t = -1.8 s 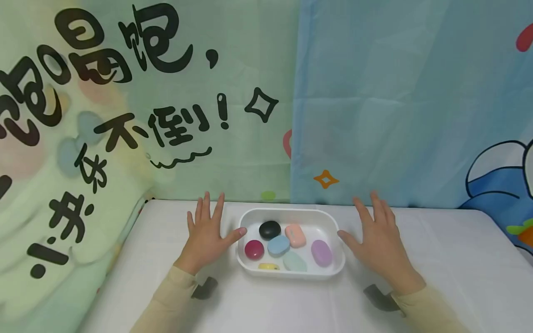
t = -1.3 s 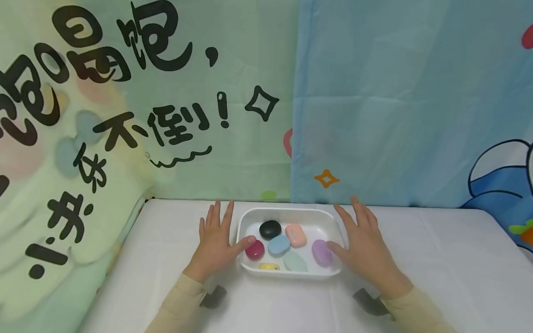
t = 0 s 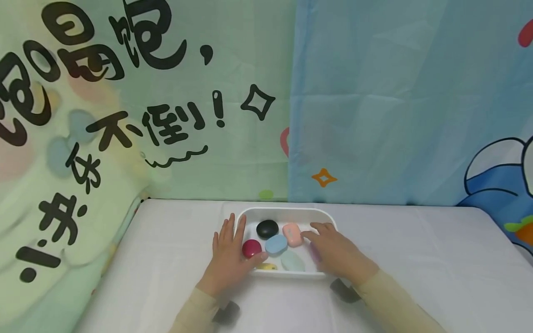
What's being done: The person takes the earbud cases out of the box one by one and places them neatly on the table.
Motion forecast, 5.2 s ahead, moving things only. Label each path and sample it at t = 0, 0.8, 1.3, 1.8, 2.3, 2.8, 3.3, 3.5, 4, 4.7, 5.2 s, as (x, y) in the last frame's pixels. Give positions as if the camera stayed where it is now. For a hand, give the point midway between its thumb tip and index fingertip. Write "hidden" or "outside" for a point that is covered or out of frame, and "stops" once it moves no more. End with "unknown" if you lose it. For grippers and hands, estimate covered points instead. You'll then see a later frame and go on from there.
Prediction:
purple earbud case: (316, 252) (313, 251) (312, 250) (313, 245) (319, 236) (329, 227) (342, 222) (346, 221) (350, 222) (351, 228) (349, 231)
right hand: (325, 240) (328, 243) (323, 241) (323, 235) (329, 228) (339, 220) (353, 215) (355, 214) (359, 214) (359, 219) (358, 222)

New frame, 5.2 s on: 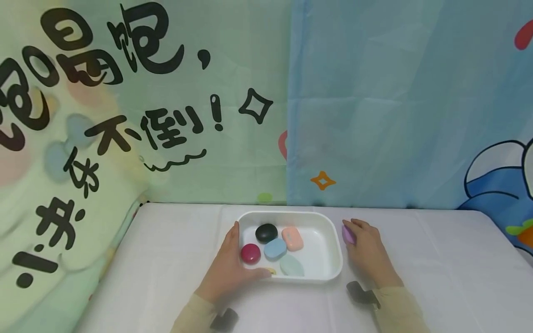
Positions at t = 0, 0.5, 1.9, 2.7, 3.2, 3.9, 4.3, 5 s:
blue earbud case: (275, 249) (275, 249) (275, 249) (275, 249) (273, 248) (272, 248) (276, 243) (290, 236)
right hand: (357, 225) (358, 225) (319, 224) (290, 237) (288, 241) (287, 242) (290, 235) (302, 230)

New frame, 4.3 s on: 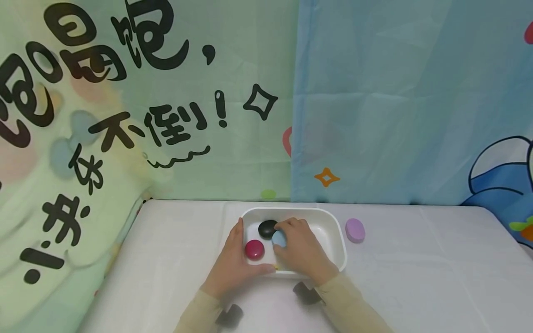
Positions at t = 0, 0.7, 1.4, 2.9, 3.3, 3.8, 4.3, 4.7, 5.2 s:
blue earbud case: (280, 240) (294, 233) (316, 230) (367, 229) (372, 230) stops
right hand: (293, 232) (306, 227) (326, 223) (373, 225) (378, 226) (381, 227) (380, 227) (376, 220) (360, 214)

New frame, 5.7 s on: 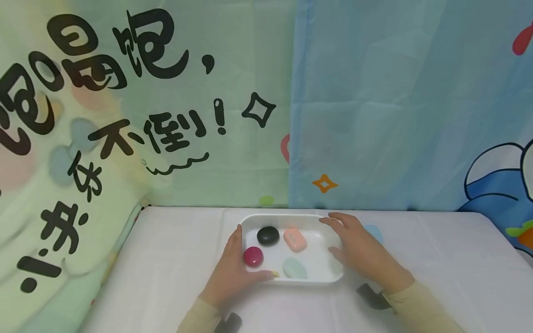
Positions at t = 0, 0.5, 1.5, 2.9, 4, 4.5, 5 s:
mint green earbud case: (294, 268) (294, 268) (294, 268) (296, 265) (301, 256) (310, 249) (325, 241)
right hand: (339, 229) (325, 238) (311, 255) (309, 259) (314, 249) (322, 243) (336, 236)

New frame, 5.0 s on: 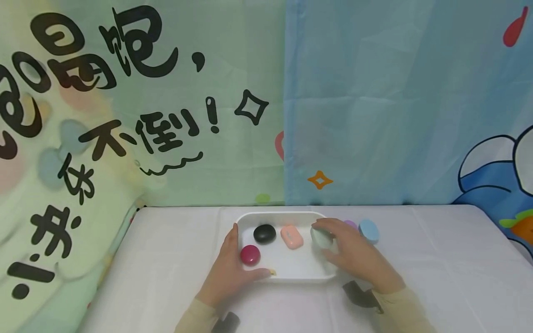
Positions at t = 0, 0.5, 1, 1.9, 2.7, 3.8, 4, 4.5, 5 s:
mint green earbud case: (321, 238) (336, 233) (350, 227) (379, 226) (386, 229) stops
right hand: (332, 232) (346, 227) (356, 221) (383, 221) (391, 223) (392, 225) (389, 222) (379, 217) (356, 219)

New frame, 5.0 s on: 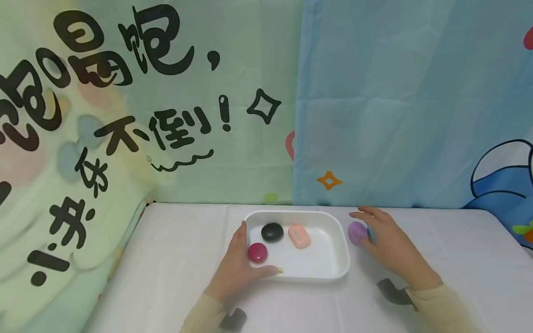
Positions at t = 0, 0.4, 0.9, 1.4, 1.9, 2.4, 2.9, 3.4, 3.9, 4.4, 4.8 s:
black earbud case: (272, 232) (272, 232) (272, 232) (272, 232) (271, 232) (273, 235) (277, 241) (278, 245) (280, 246) (285, 242) (294, 241)
right hand: (365, 221) (343, 226) (314, 228) (300, 231) (289, 233) (289, 234) (292, 242) (293, 241) (292, 242) (298, 237) (306, 235)

